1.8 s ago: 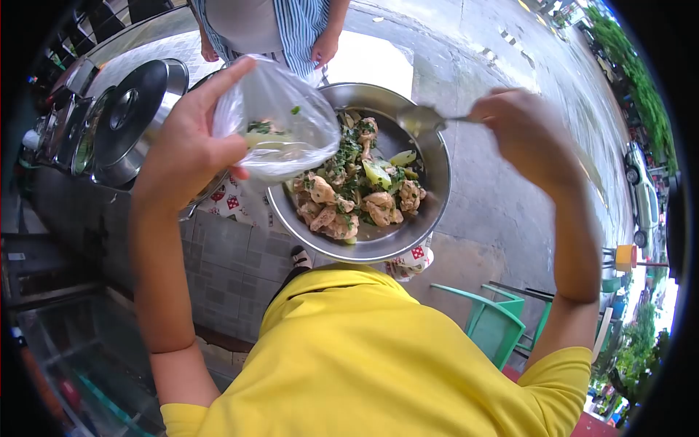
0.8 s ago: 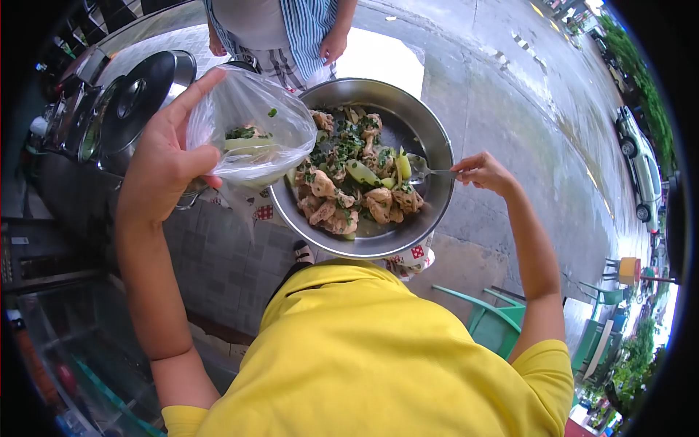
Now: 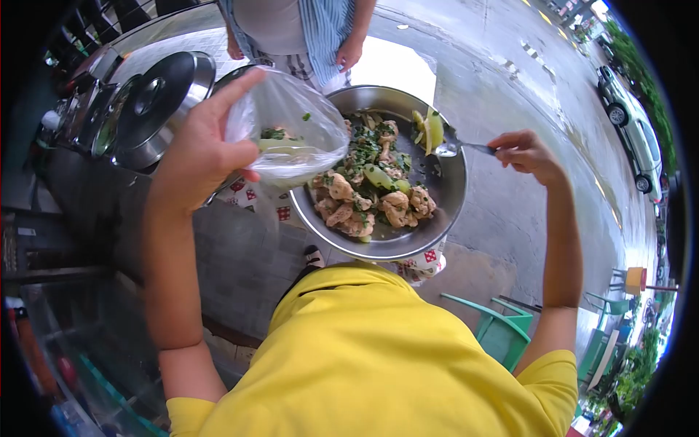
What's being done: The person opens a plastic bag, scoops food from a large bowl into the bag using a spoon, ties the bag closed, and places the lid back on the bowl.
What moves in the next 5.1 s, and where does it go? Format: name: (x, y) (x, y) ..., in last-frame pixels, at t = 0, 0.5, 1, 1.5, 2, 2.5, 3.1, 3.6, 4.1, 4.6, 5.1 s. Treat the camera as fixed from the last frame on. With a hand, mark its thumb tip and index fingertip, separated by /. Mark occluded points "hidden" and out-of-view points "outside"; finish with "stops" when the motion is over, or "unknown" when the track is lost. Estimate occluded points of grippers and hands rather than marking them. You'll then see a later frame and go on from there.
clear plastic food bag: (284, 131) (301, 132) (260, 158) (252, 161) (249, 168) (244, 163) (251, 162) (251, 163) (245, 163) (250, 158) (251, 157)
metal serving spoon: (461, 144) (315, 124) (380, 141) (360, 159) (318, 156) (331, 173) (419, 172) (413, 159) (406, 146) (401, 155) (385, 158)
left hand: (254, 150)/(268, 79) (269, 146)/(280, 75) (239, 177)/(244, 115) (231, 181)/(228, 121) (235, 195)/(230, 130) (229, 185)/(221, 131) (231, 184)/(226, 126) (231, 186)/(226, 126) (226, 187)/(221, 130) (231, 182)/(227, 125) (233, 177)/(227, 122)
right hand: (500, 155)/(490, 147) (397, 120)/(366, 111) (434, 136)/(417, 130) (401, 155)/(389, 156) (347, 152)/(347, 150) (362, 163)/(362, 164) (460, 176)/(453, 170) (454, 158)/(446, 154) (438, 150)/(436, 147) (436, 158)/(434, 158) (404, 157)/(402, 156)

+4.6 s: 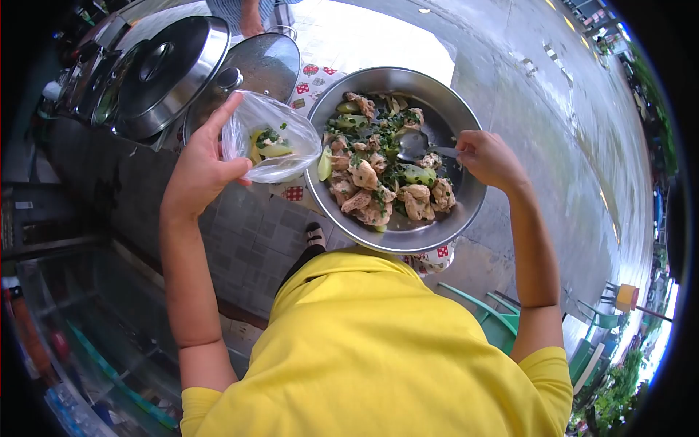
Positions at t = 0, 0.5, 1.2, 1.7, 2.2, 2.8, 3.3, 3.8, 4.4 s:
clear plastic food bag: (271, 139) (273, 138) (264, 137) (244, 138) (249, 145) (260, 147) (248, 136) stops
metal serving spoon: (430, 149) (414, 148) (370, 110) (384, 111) (468, 190) hidden hidden hidden hidden
left hand: (249, 166)/(246, 98) (251, 160)/(246, 95) (243, 163)/(239, 97) (218, 163)/(220, 98) (220, 164)/(226, 99) (239, 170)/(239, 102) (201, 176)/(214, 130) (195, 162)/(203, 127) (191, 167)/(205, 139)
right hand: (467, 157)/(464, 156) (434, 151)/(430, 149) (435, 130)/(430, 124) (458, 152)/(454, 137) (472, 226)/(480, 215) (396, 149)/(393, 140) (268, 92)/(275, 85) (261, 88)/(267, 75) (268, 68)/(270, 56)

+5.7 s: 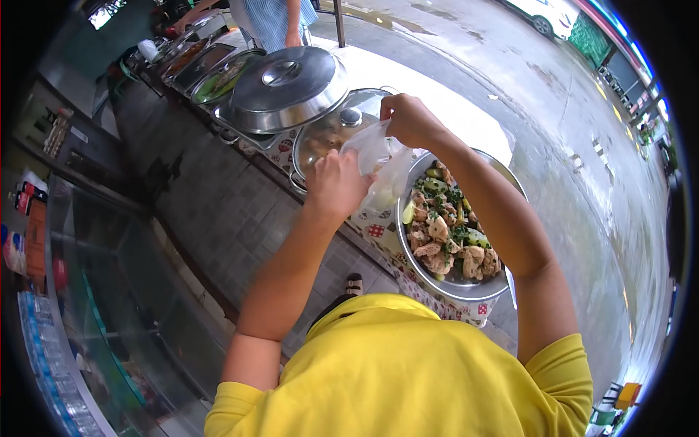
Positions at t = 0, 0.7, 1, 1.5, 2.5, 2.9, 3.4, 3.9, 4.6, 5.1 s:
clear plastic food bag: (379, 164) (380, 168) (375, 181) (383, 167) (371, 171) (397, 184) (380, 193) (379, 179) (375, 192) (378, 187)
left hand: (364, 181)/(350, 164) (348, 174)/(340, 176) (339, 185)/(339, 190) (358, 177)/(347, 179) (397, 174)/(387, 161) (397, 181)/(393, 175) (381, 185)/(389, 182) (379, 196)/(380, 194) (375, 178)/(374, 173) (381, 175)/(378, 174)
right hand: (389, 132)/(384, 122) (397, 127)/(395, 114) (397, 144)/(394, 133) (425, 116)/(426, 113) (380, 167)/(377, 161) (419, 171)/(414, 164) (372, 198)/(361, 209) (377, 164)/(381, 166) (387, 172)/(387, 174) (377, 188)/(383, 187)

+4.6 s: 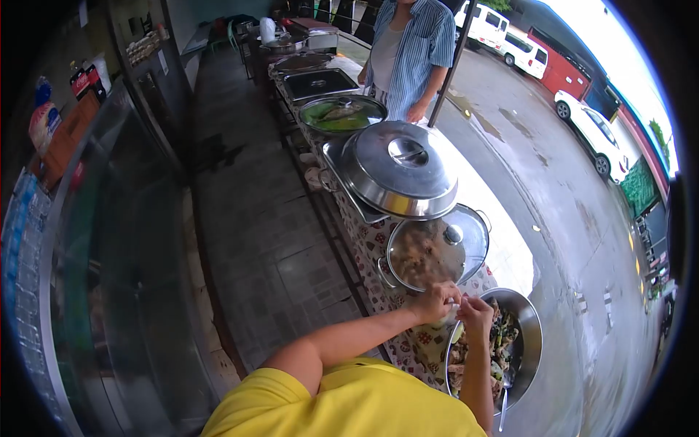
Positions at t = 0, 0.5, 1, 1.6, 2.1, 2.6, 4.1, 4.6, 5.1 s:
clear plastic food bag: (448, 312) (451, 309) (443, 312) (439, 318) (444, 324) (451, 322) (236, 187) (234, 161) (251, 174)
metal serving spoon: (505, 402) (505, 402) (505, 402) (505, 402) (505, 402) (508, 394) (410, 141) (449, 128) (537, 314)
domed stainless steel lid: (400, 166) (400, 166) (400, 166) (400, 166) (400, 166) (400, 166) (393, 166) (437, 169) (507, 343)
left hand: (456, 303)/(458, 300) (457, 299)/(455, 298) (458, 303)/(461, 301) (461, 308)/(456, 309) (463, 311)/(461, 308) (462, 313)/(462, 308) (229, 184)/(227, 180) (225, 152)/(225, 148) (244, 151)/(244, 148)
right hand: (463, 299)/(461, 300) (451, 309)/(455, 311) (456, 307)/(458, 308) (462, 309)/(463, 311) (465, 310)/(465, 315) (506, 410)/(515, 409) (407, 145)/(418, 151) (455, 145)/(465, 146) (530, 332)/(541, 330)

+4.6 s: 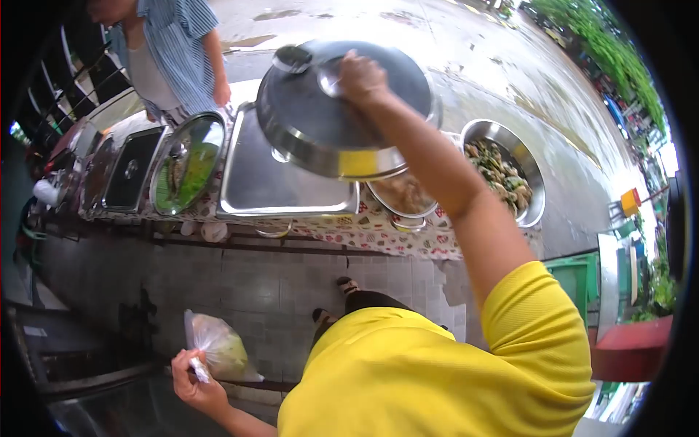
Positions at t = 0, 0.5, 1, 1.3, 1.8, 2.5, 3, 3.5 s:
clear plastic food bag: (218, 347) (254, 335) (310, 327) (306, 330) (216, 358) (120, 347) (120, 317) (103, 307)
metal serving spoon: (315, 61) (510, 128) (501, 141) (501, 141) (498, 130) (155, 262) (168, 225) (137, 240)
domed stainless steel lid: (347, 107) (510, 163) (503, 173) (501, 171) (496, 179) hidden hidden hidden
left hand: (200, 356)/(196, 355) (218, 334)/(215, 333) (274, 328)/(270, 329) (281, 335)/(277, 338) (199, 359)/(196, 359) (118, 352)/(115, 352) (121, 323)/(118, 323) (105, 312)/(102, 308)
right hand: (347, 71)/(354, 64) (519, 143)/(523, 134) (513, 158)/(515, 150) (513, 157)/(513, 146) (494, 150)/(498, 150) (160, 267)/(161, 269) (168, 230)/(171, 230) (143, 258)/(144, 257)

